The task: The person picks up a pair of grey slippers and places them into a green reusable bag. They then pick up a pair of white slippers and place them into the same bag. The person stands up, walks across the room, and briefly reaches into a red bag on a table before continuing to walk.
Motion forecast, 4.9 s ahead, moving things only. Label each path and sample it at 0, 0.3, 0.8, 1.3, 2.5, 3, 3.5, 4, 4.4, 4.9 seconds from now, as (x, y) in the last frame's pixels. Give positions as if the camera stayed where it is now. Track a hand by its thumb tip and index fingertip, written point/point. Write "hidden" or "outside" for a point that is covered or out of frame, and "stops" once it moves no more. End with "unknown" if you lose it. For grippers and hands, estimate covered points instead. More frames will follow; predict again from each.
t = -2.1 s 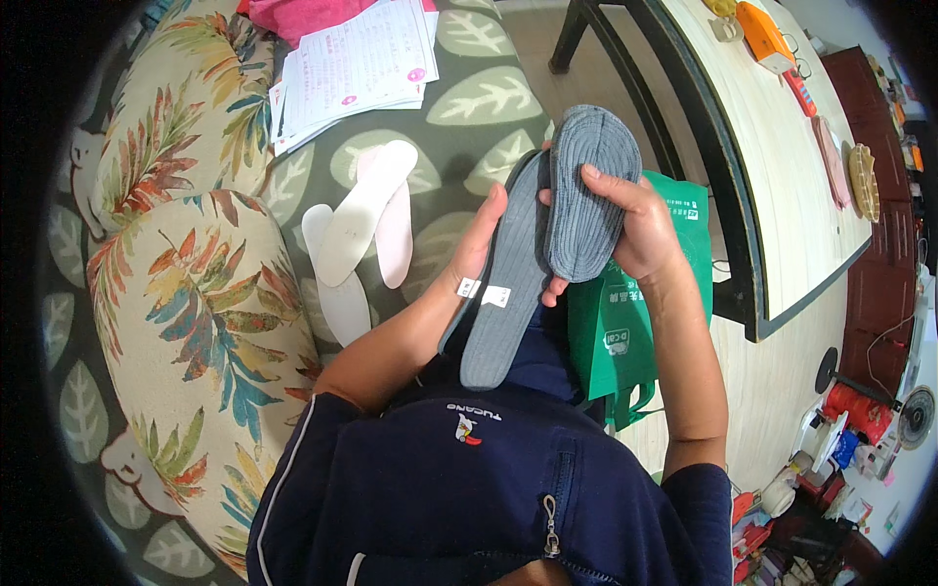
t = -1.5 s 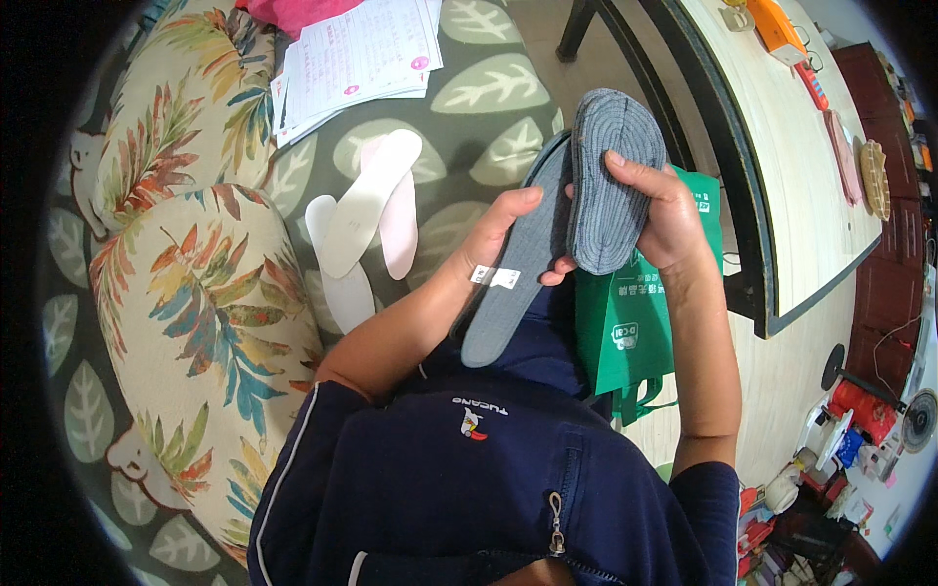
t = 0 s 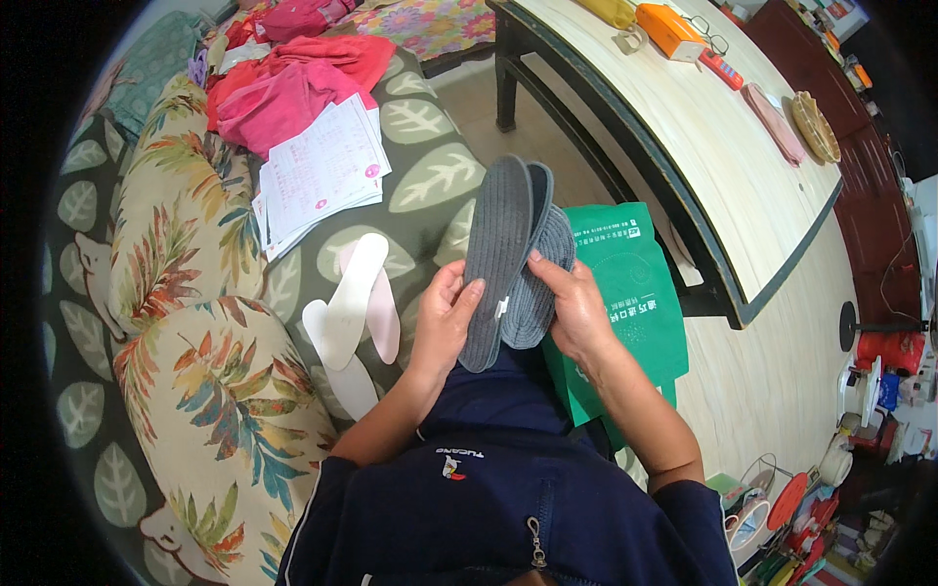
long grey insoles: (495, 256) (492, 265) (513, 240) (566, 260) (647, 426) (625, 398) hidden hidden hidden hidden
short grey stitched insoles: (539, 278) (551, 274) (539, 304) (556, 303) (654, 476) (639, 394) hidden hidden hidden hidden
green reusable bag: (627, 300) (627, 300) (627, 300) (627, 300) (695, 404) (646, 350) (700, 314) (646, 259) (610, 301) (624, 300)
left hand: (480, 283)/(476, 259) (472, 294)/(467, 275) (495, 294)/(493, 249) (544, 309)/(533, 256) (791, 423)/(781, 395) (667, 514)/(710, 500) (732, 475)/(740, 407) (712, 419)/(732, 364) (674, 500)/(687, 484) (660, 498)/(678, 478)
right hand: (534, 254)/(520, 247) (561, 253)/(544, 242) (537, 290)/(533, 269) (565, 303)/(596, 258) (666, 493)/(656, 451) (626, 407)/(637, 370) (646, 285)/(654, 264) (631, 393)/(648, 373) (671, 426)/(689, 413) (780, 433)/(768, 420)

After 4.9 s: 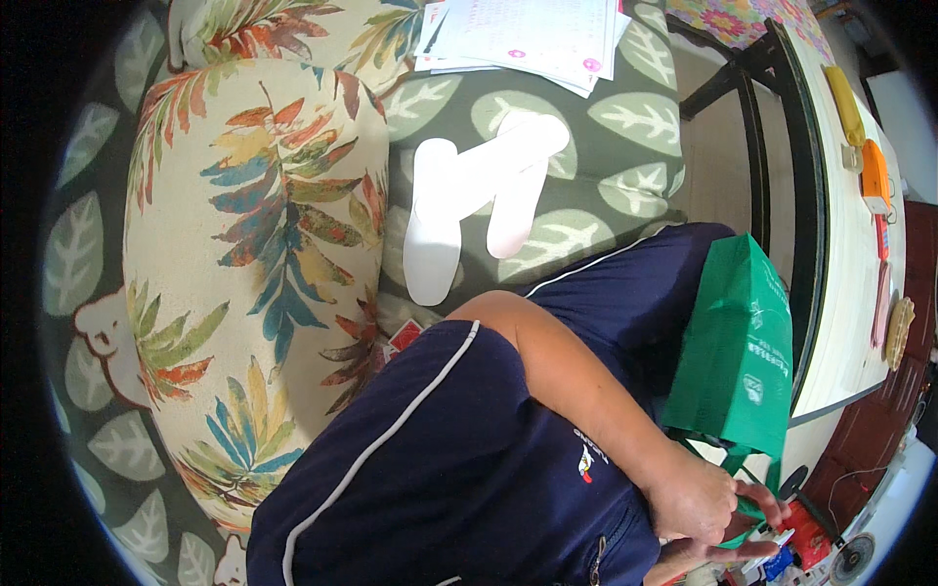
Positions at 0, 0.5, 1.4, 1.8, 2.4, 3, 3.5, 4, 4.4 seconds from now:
green reusable bag: (733, 349) (755, 434) (733, 381) (733, 379) stops
white insole with yellow back: (491, 166) (491, 166) (477, 176) (437, 174) (399, 215) (412, 222) (422, 223) (429, 204) (472, 180)
left hand: (674, 532)/(696, 523) (548, 188)/(554, 164) (481, 162)/(476, 156) (411, 181)/(420, 181) (372, 211)/(376, 207) (385, 216)/(388, 215) (408, 218)/(398, 215) (409, 208)/(399, 199) (462, 216)/(439, 182)

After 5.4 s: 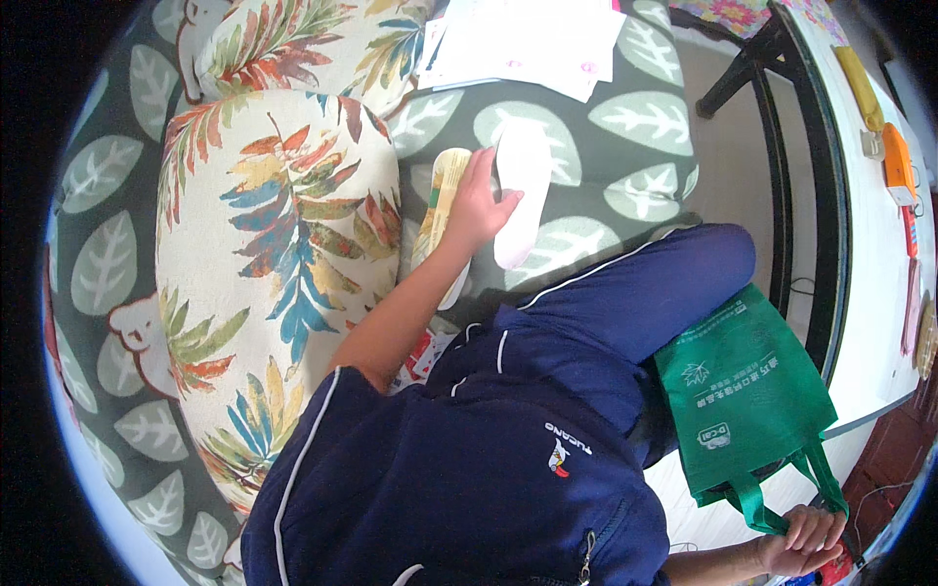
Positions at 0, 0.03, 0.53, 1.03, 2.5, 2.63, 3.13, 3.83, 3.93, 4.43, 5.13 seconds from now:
white insole with yellow back: (438, 208) (438, 208) (438, 208) (438, 208) (438, 208) (438, 208) (438, 208) (438, 208) (438, 208) (453, 278) (588, 299)
plain white insole: (453, 287) (453, 287) hidden hidden hidden hidden hidden hidden hidden hidden (489, 228)
pink insole: (523, 190) (523, 190) (523, 190) (568, 153) (441, 209) (450, 212) (456, 196) (451, 205) (450, 204) (465, 190) (477, 177)
left hand: (518, 195)/(489, 149) (521, 186)/(489, 144) (533, 121)/(536, 99) (562, 95)/(583, 79) (415, 270)/(415, 268) (421, 281)/(424, 275) (480, 243)/(477, 200) (467, 219)/(452, 186) (470, 221)/(450, 187) (475, 222)/(459, 178) (489, 193)/(505, 159)
right hand: (834, 552)/(826, 545) (836, 550)/(825, 544) (836, 545)/(818, 544) (834, 545)/(815, 544) (849, 537)/(834, 529) (848, 541)/(834, 533) (845, 544)/(831, 536) (850, 544)/(837, 536) (848, 545)/(836, 537) (847, 535)/(833, 535) (851, 526)/(837, 525)

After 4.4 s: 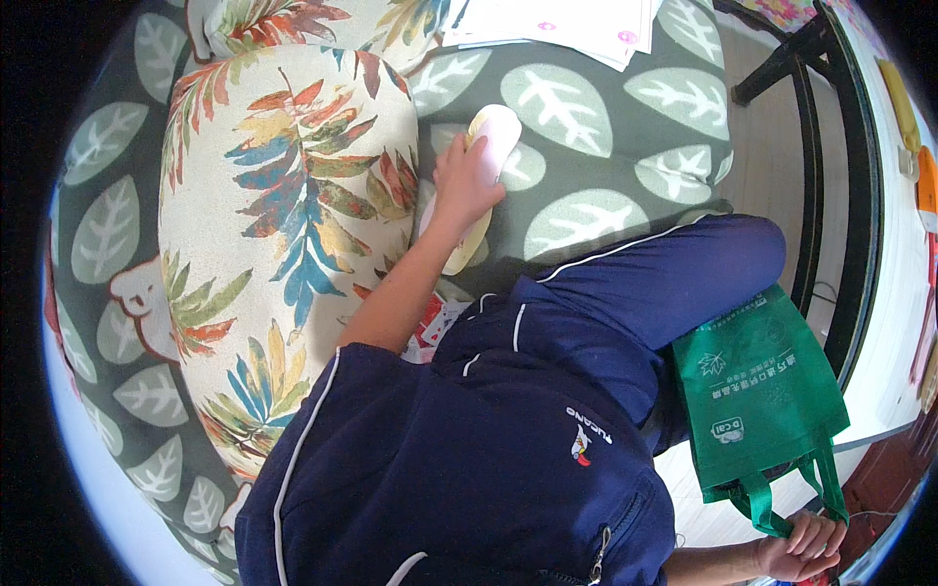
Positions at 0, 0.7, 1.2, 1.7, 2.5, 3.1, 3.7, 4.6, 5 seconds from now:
green reusable bag: (756, 388) (756, 389) (740, 386) (806, 557) (806, 557) (796, 461) (793, 514) (820, 529) (798, 546)
white insole with yellow back: (469, 243) (672, 311) (899, 415) (861, 532) outside outside (699, 524) outside outside
plain white insole: hidden (517, 191) (857, 424) outside hidden (853, 542) (724, 514) hidden hidden
pink insole: (487, 154) (508, 138) (870, 346) hidden (813, 577) (772, 537) (656, 527) outside (749, 585)
left hand: (495, 187)/(481, 140) (515, 155)/(532, 122) (829, 341)/(858, 266) unknown
right hand: (838, 554)/(824, 551) (843, 546)/(831, 543) (746, 526)/(761, 522) (707, 581)/outside (725, 555)/(748, 520) (708, 565)/(728, 543) (642, 568)/(652, 555) (752, 546)/(766, 518) (732, 503)/(737, 481)

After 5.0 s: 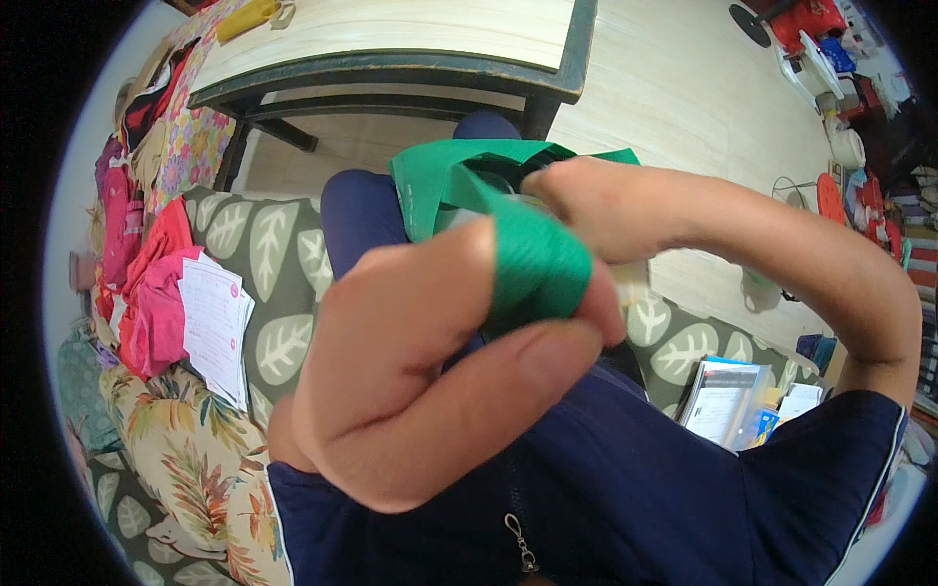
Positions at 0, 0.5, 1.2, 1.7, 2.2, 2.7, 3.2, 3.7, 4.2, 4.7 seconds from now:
green reusable bag: (469, 183) (486, 218) (486, 229) (484, 209) (334, 239) (321, 251) (376, 189) (282, 171) (212, 163) (188, 76)
white insole with yellow back: (627, 278) (502, 226) (489, 245) (463, 218) hidden hidden hidden hidden hidden hidden
plain white insole: hidden (483, 242) (477, 249) (440, 220) hidden hidden hidden hidden hidden hidden
pink insole: (526, 297) (525, 280) (500, 267) (474, 253) hidden hidden hidden hidden hidden hidden
left hand: (580, 353)/(579, 320) (344, 472)/(434, 415) (355, 535)/(404, 468) (288, 352)/(348, 327) (424, 149)/(429, 122) (367, 167)/(357, 157) (318, 358)/(334, 369) (386, 393)/(384, 417) (408, 403)/(401, 429) (253, 115)/(241, 123)
right hand: (554, 241)/(548, 221) (500, 258)/(507, 211) (493, 311)/(498, 249) (649, 226)/(642, 216) (544, 85)/(471, 42) (260, 161)/(296, 80) outside unknown

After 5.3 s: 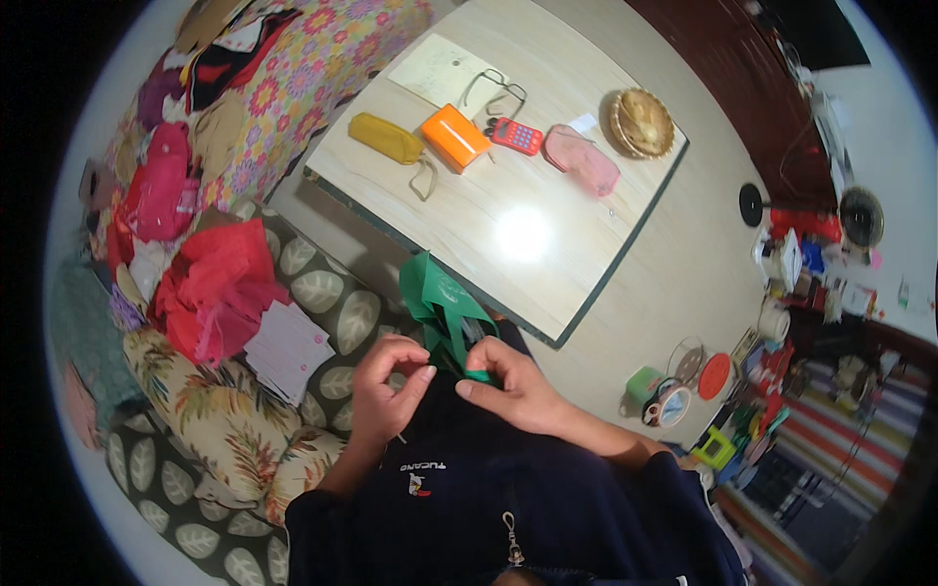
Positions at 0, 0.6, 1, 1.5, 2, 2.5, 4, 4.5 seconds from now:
green reusable bag: (443, 305) (660, 378) (743, 424) (747, 448) (763, 410) (775, 409) (745, 422) (744, 420)
left hand: (431, 374)/(425, 360) (738, 582)/(735, 562) (811, 533)/(808, 516) (826, 505)/(827, 495) (868, 449)/(862, 444) (855, 472)/(853, 471) (828, 482)/(830, 477) (841, 468)/(837, 469)
right hand: (462, 388)/(477, 376) (691, 419)/(695, 420) (744, 444)/(744, 446) (752, 463)/(749, 467) (763, 433)/(758, 436) (772, 420)/(762, 422) (752, 416)/(741, 417) (750, 414)/(739, 415)

